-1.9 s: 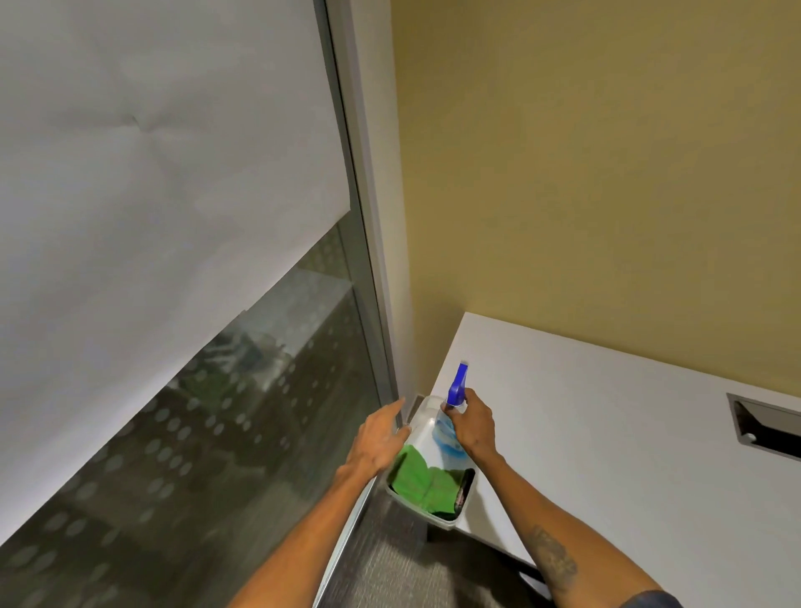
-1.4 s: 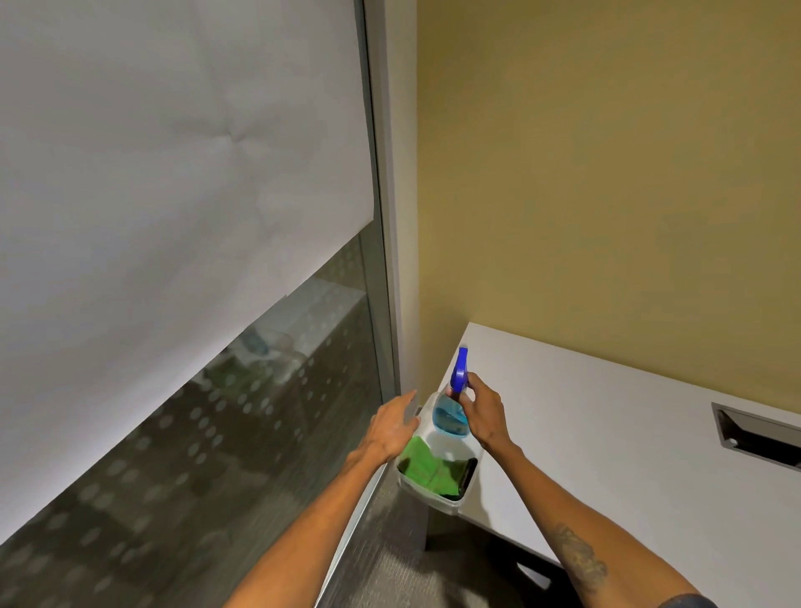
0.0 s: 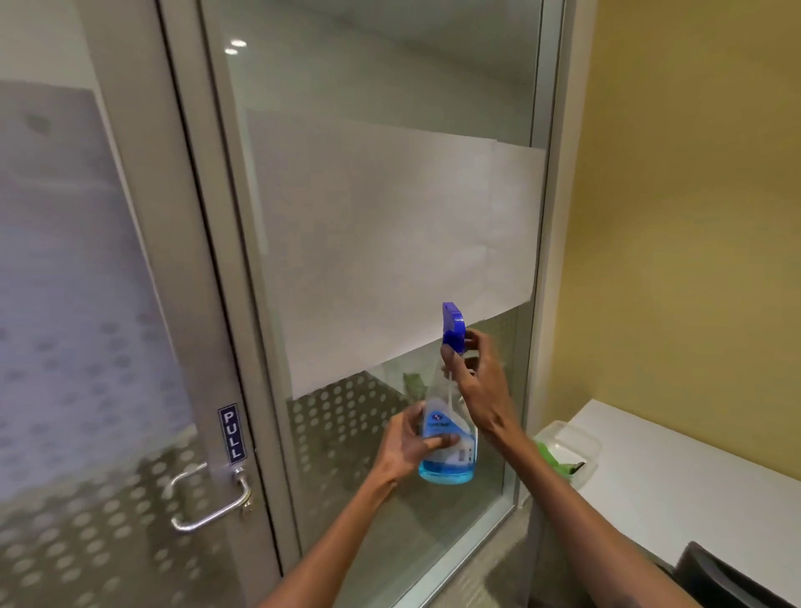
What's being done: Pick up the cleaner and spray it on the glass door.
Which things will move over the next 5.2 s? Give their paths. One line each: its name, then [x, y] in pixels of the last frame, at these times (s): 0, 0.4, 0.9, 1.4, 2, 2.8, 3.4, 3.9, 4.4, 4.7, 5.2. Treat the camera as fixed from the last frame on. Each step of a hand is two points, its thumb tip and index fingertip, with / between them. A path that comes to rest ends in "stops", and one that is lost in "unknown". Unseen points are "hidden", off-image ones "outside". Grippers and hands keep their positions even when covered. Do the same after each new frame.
spray bottle of blue cleaner: [448, 407] [339, 470] outside outside outside outside outside outside outside outside outside
left hand: [454, 439]/[441, 417] [352, 512]/[335, 475] outside outside outside outside outside outside outside outside outside
right hand: [444, 351]/[455, 336] [310, 361]/[320, 361] outside outside outside outside unknown

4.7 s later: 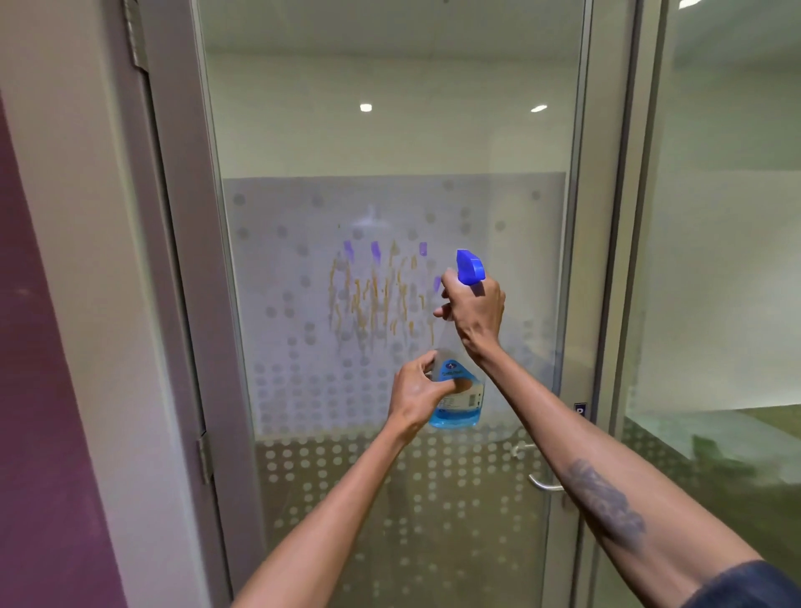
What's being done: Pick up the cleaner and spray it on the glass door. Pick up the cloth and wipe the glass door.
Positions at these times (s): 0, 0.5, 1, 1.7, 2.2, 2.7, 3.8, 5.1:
spray bottle of blue cleaner: [459, 353] [524, 373] [658, 399] outside outside outside outside outside
left hand: [465, 385]/[456, 375] [540, 407]/[527, 398] [700, 436]/[678, 420] outside outside outside outside outside
right hand: [448, 278]/[453, 298] [522, 300]/[530, 305] [680, 340]/[686, 342] outside outside outside outside outside

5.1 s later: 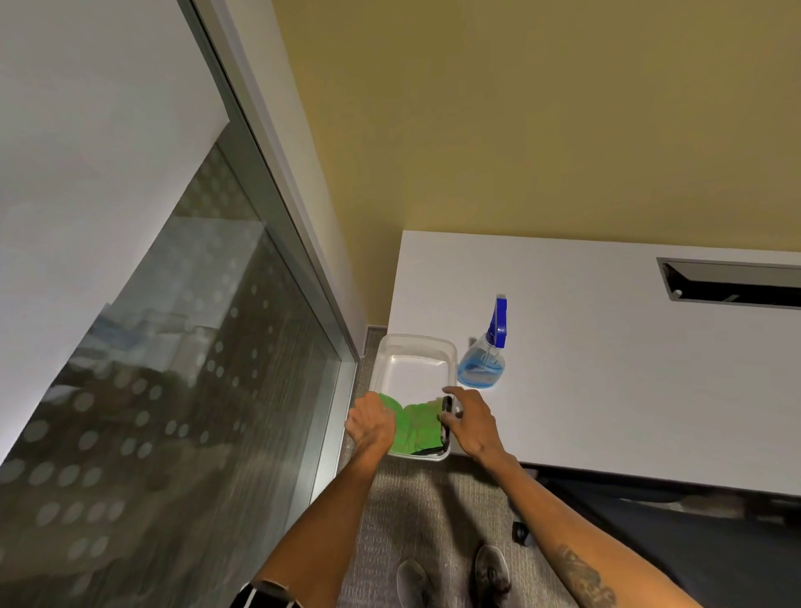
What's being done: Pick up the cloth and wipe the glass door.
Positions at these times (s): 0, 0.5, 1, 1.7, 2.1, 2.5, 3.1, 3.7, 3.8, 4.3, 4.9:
green cloth with black trim: [414, 426] [418, 420] [414, 404] [414, 413] [444, 525] outside hidden hidden hidden hidden hidden
left hand: [376, 410]/[378, 410] [402, 406]/[398, 400] [400, 390]/[394, 380] [401, 396]/[347, 342] [381, 526]/[409, 479] unknown
right hand: [443, 413]/[447, 392] [447, 419]/[451, 393] [436, 396]/[445, 370] [411, 386]/[405, 368] [463, 477]/[445, 441] outside unknown

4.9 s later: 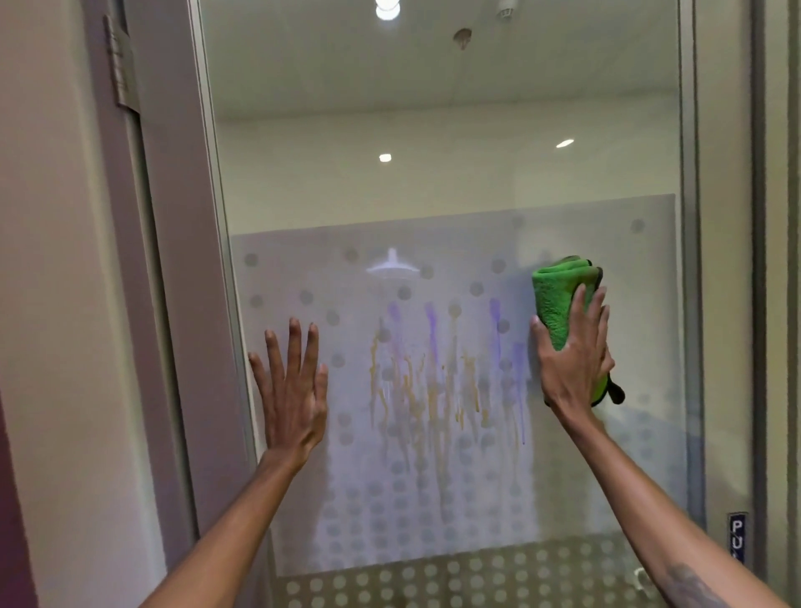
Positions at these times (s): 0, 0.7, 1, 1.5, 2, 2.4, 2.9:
green cloth with black trim: [572, 326] [536, 307] [435, 363] [429, 317] [495, 374] [396, 369] [517, 423]
right hand: [536, 319]/[581, 287] [509, 293]/[531, 263] [420, 387]/[416, 345] [403, 320]/[407, 282] [468, 365]/[472, 329] [371, 400]/[365, 361] [503, 436]/[493, 397]

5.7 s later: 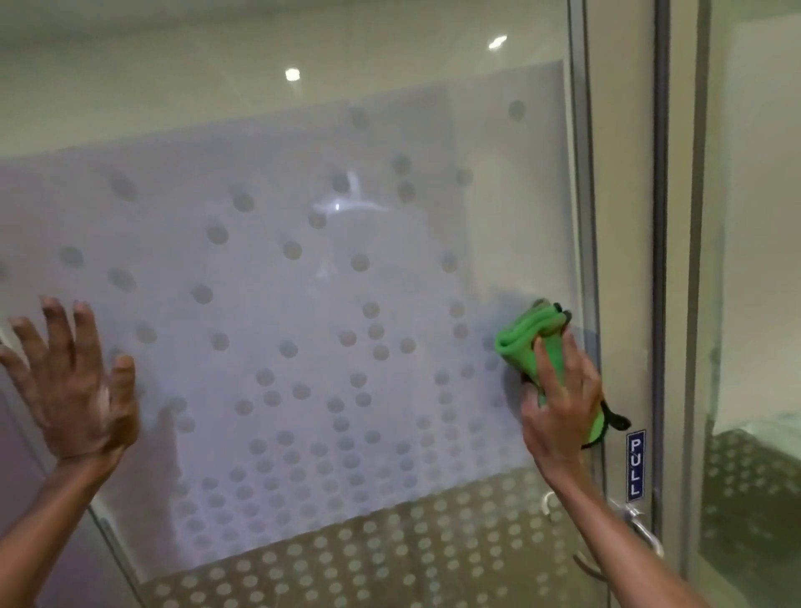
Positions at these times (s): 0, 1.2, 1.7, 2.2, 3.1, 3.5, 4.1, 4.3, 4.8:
green cloth with black trim: [553, 370] [406, 243] [558, 282] [392, 262] [498, 144] [290, 173] [43, 218] [27, 245] [217, 227]
left hand: [118, 353]/[76, 309] [138, 361]/[98, 328] unknown
right hand: [534, 383]/[534, 340] [365, 236]/[368, 186] [533, 259]/[551, 221] [359, 279]/[344, 232] [452, 121]/[480, 69] [238, 169]/[239, 111] [11, 254]/outside [17, 270]/outside [213, 250]/[150, 248]

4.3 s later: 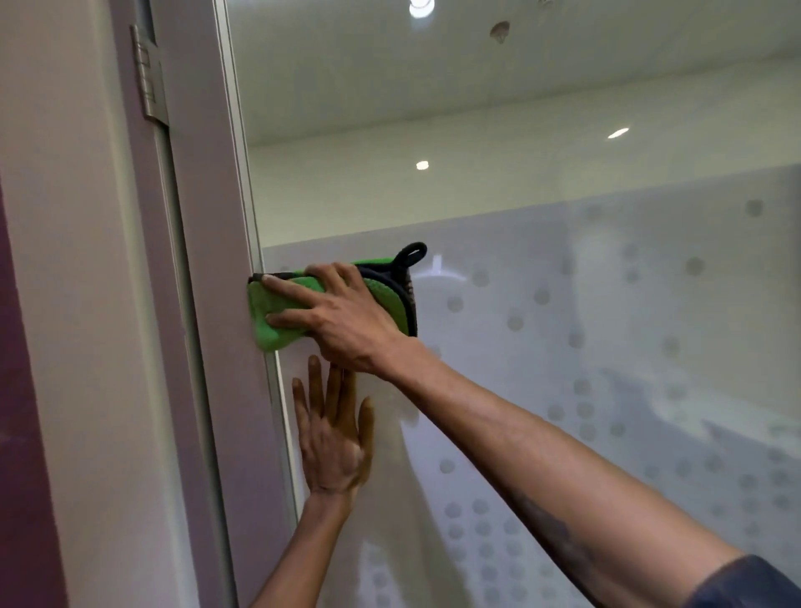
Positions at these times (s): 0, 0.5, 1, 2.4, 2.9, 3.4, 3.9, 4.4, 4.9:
green cloth with black trim: [333, 305] [476, 300] [713, 322] outside [491, 455] [607, 486] outside [592, 565] [373, 601]
right hand: [325, 323]/[274, 313] [467, 320]/[425, 314] [664, 320]/[676, 272] [785, 351]/outside [458, 456]/[451, 420] [607, 484]/[565, 468] outside [540, 543]/[558, 514] outside

